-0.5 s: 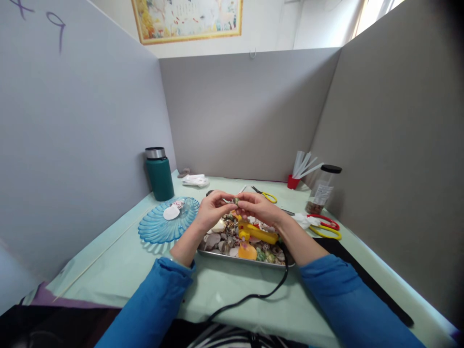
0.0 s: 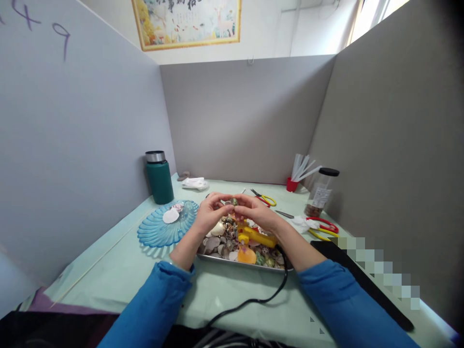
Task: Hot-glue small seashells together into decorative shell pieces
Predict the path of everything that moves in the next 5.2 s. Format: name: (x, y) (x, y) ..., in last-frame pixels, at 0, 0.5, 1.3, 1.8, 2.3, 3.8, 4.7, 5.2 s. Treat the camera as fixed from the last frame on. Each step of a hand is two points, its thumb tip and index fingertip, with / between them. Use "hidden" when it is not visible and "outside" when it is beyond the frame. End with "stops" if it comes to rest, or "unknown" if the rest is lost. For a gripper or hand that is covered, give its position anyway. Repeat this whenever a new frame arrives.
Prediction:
left hand: (234, 207)/(232, 198) (230, 204)/(228, 204) (231, 206)/(228, 207) (231, 205)/(229, 207) (231, 206)/(231, 198) (232, 206)/(236, 198) (230, 201)/(230, 194) (233, 206)/(234, 196)

